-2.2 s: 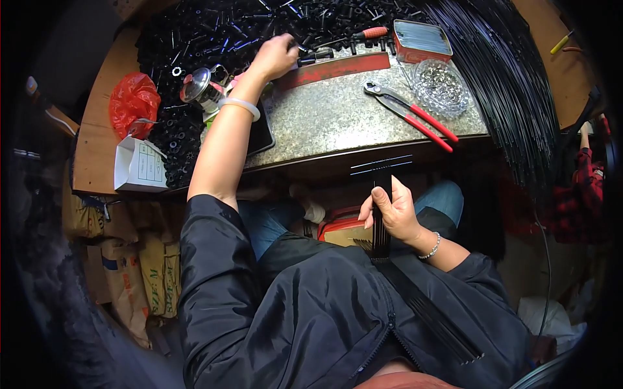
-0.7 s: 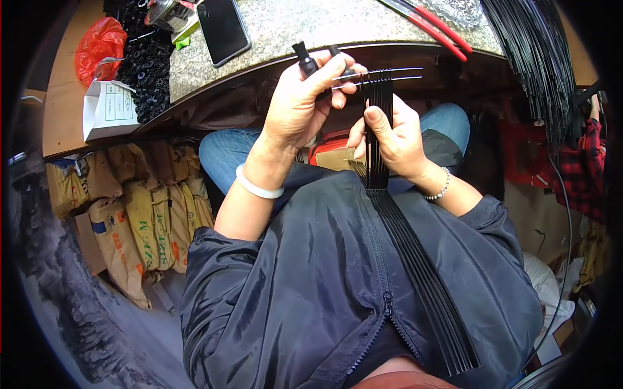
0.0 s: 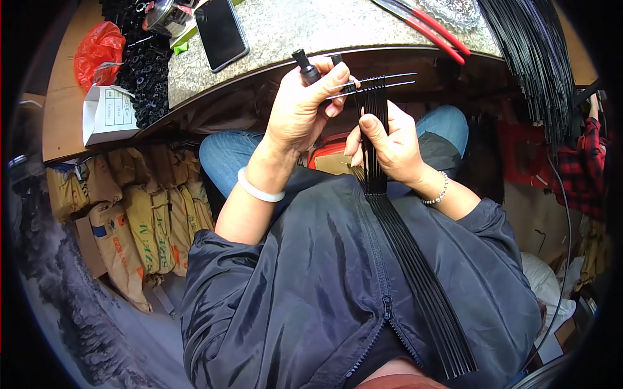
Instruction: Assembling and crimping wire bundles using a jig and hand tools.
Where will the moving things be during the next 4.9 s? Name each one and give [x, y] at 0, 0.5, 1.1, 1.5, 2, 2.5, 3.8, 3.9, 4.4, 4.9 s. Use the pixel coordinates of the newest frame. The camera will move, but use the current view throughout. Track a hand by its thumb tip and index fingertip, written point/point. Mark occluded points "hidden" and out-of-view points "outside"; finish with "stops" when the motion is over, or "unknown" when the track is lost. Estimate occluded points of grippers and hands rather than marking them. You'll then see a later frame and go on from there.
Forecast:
stepped black plastic sleeve: [310, 73] [299, 73] [302, 69] [300, 71] [304, 75] [292, 89] [301, 93] [301, 93] [298, 87] [291, 106]
left hand: [342, 68]/[344, 77] [330, 59]/[347, 58] [327, 57]/[345, 50] [324, 58]/[342, 48] [334, 61]/[351, 65] [331, 77]/[348, 68] [339, 95]/[343, 91] [339, 97]/[343, 92] [331, 95]/[335, 89] [332, 91]/[327, 84]

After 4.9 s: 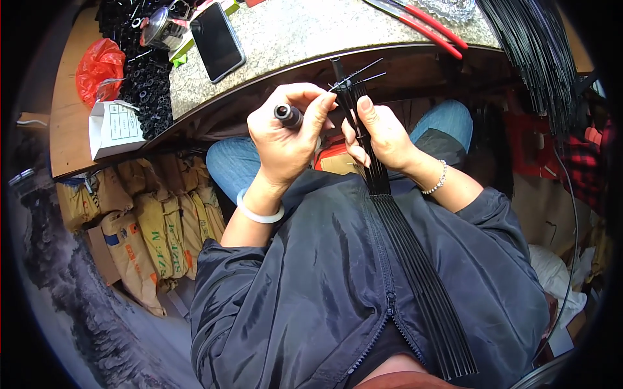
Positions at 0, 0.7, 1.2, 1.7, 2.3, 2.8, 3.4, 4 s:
bundle of black wired ribs: [381, 197] [382, 199] [380, 198] [381, 196] [380, 197] [381, 196] [379, 196] [390, 214]
stepped black plastic sleeve: [288, 115] [255, 88] [321, 53] [326, 52] [328, 57] [334, 59] [347, 61] [395, 132]
left hand: [327, 98]/[322, 91] [257, 74]/[265, 61] [311, 42]/[340, 41] [330, 52]/[343, 51] [335, 70]/[346, 69] [338, 90]/[353, 67] [354, 109]/[362, 73] [378, 170]/[378, 144]
right hand: [365, 95]/[348, 142] [363, 101]/[350, 145] [361, 100]/[349, 143] [364, 96]/[350, 141] [366, 100]/[349, 145] [369, 99]/[355, 145] [376, 105]/[361, 153] [394, 169]/[355, 166]

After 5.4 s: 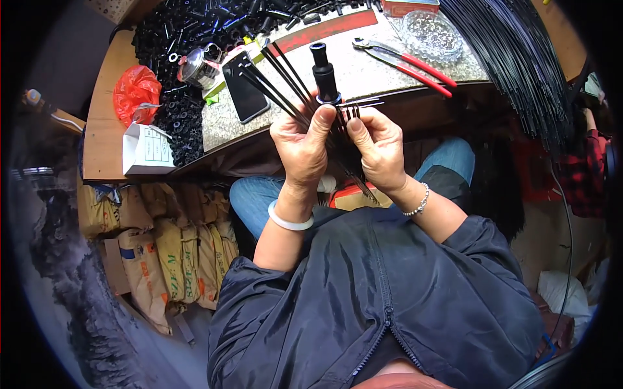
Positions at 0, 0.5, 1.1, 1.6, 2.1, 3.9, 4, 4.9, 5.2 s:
bundle of black wired ribs: [325, 138] [319, 132] [320, 129] [323, 130] [324, 130] [317, 129] [316, 128] [293, 133] [296, 133]
stepped black plastic sleeve: [324, 76] [318, 74] [313, 73] [305, 74] [314, 76] [303, 82] [303, 82] [275, 98] [274, 94]
left hand: [329, 109]/[321, 90] [323, 104]/[314, 87] [316, 104]/[314, 85] [320, 104]/[303, 88] [324, 104]/[314, 84] [299, 113]/[310, 88] [299, 112]/[311, 87] [332, 100]/[337, 82] [332, 105]/[336, 95]
right hand: [347, 128]/[341, 123] [338, 121]/[335, 111] [333, 109]/[329, 109] [328, 116]/[327, 111] [334, 110]/[331, 110] [330, 109]/[314, 105] [329, 109]/[314, 106] [315, 176]/[348, 63] [318, 130]/[325, 104]

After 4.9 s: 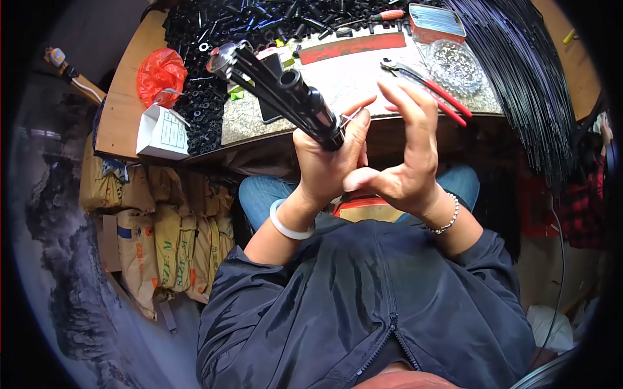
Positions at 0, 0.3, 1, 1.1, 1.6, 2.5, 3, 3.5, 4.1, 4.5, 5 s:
bundle of black wired ribs: [321, 139] [327, 140] [325, 138] [327, 138] [304, 138] [305, 119] [306, 123] [306, 122] [306, 136] [313, 137] [317, 138]
stepped black plastic sleeve: [310, 104] [311, 100] [302, 102] [307, 100] [281, 102] [289, 80] [288, 81] [286, 79] [284, 99] [300, 102] [305, 103]
red-handled pincers: [426, 87] [426, 87] [426, 87] [426, 87] [426, 87] [406, 132] [403, 132] [403, 132] [389, 185] [389, 174] [393, 162]
left hand: [363, 115]/[369, 99] [363, 120]/[367, 111] [358, 113]/[360, 95] [359, 113]/[361, 95] [342, 114]/[346, 88] [331, 96]/[329, 77] [328, 106]/[335, 80] [329, 104]/[334, 79] [346, 113]/[344, 88] [351, 121]/[351, 96] [353, 122]/[355, 124]
right hand: [339, 183]/[385, 84] [349, 140]/[359, 118] [354, 148]/[361, 137] [359, 138]/[364, 132] [420, 111]/[429, 108] [437, 158]/[436, 133] [435, 163]/[441, 140] [434, 167]/[439, 139] [418, 251]/[403, 211] [417, 219]/[406, 179] [416, 191]/[393, 149]

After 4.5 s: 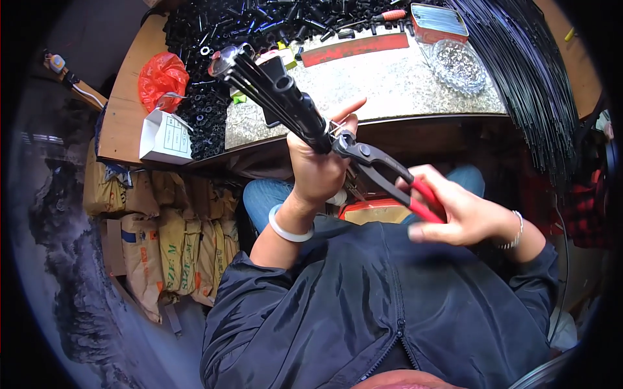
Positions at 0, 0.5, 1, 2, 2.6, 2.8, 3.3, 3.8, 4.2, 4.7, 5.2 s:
bundle of black wired ribs: [317, 142] [321, 143] [320, 144] [336, 146] [307, 135] [314, 131] [323, 145] [320, 151] [327, 153] [326, 151] [332, 148]
stepped black plastic sleeve: [303, 107] [308, 107] [323, 113] [329, 111] [291, 97] [303, 90] [317, 104] [311, 109] [321, 110] [323, 113] [330, 110]
red-handled pincers: [394, 178] [398, 166] [406, 149] [378, 119] [412, 127] [413, 134] [405, 176] [399, 193] [404, 190] [403, 179] [405, 169]
left hand: [355, 125]/[354, 100] [357, 126]/[359, 128] [349, 126]/[360, 103] [382, 135]/[374, 105] [342, 108]/[344, 87] [343, 108]/[347, 87] [356, 117]/[361, 95] [358, 119]/[362, 99] [366, 121]/[371, 105] [363, 123]/[366, 105] [370, 123]/[371, 105]
right hand: [422, 223]/[411, 183] [421, 195]/[397, 153] [434, 171]/[443, 155] [363, 155]/[367, 143] [432, 158]/[436, 138] [445, 153]/[446, 134] [442, 229]/[441, 207] [435, 261]/[399, 219] [437, 260]/[407, 213] [419, 213]/[405, 154] [425, 187]/[415, 197]

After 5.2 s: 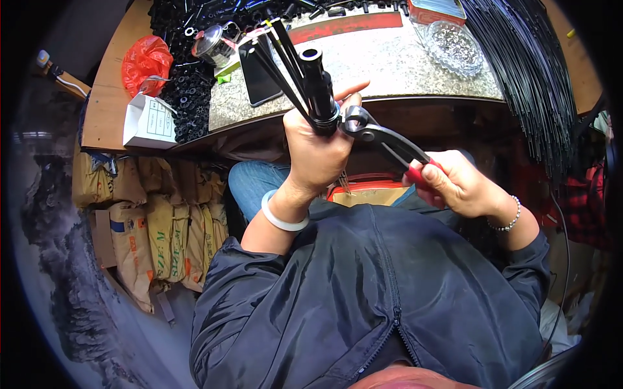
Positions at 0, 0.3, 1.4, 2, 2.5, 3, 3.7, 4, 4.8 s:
bundle of black wired ribs: [318, 126] [318, 122] [298, 132] [309, 133] [327, 134] [340, 144] [343, 138] [341, 140] [303, 118]
stepped black plastic sleeve: [317, 86] [313, 81] [282, 114] [291, 119] [318, 111] [334, 110] [336, 98] [335, 99] [288, 78]
red-handled pincers: [397, 150] [394, 149] [451, 50] [446, 41] [451, 32] [420, 157] [384, 217] [382, 218] [419, 136]
left hand: [361, 100]/[362, 82] [359, 94]/[363, 77] [343, 102]/[347, 81] [349, 108]/[351, 86] [372, 111]/[375, 91] [384, 120]/[386, 100] [396, 135]/[387, 89] [393, 135]/[384, 90] [345, 90]/[349, 68]
right hand: [418, 170]/[407, 181] [407, 174]/[395, 180] [460, 63]/[467, 58] [466, 55]/[460, 48] [452, 43]/[455, 42] [389, 113]/[395, 95] [362, 148]/[377, 125] [359, 148]/[375, 125] [430, 169]/[409, 152]

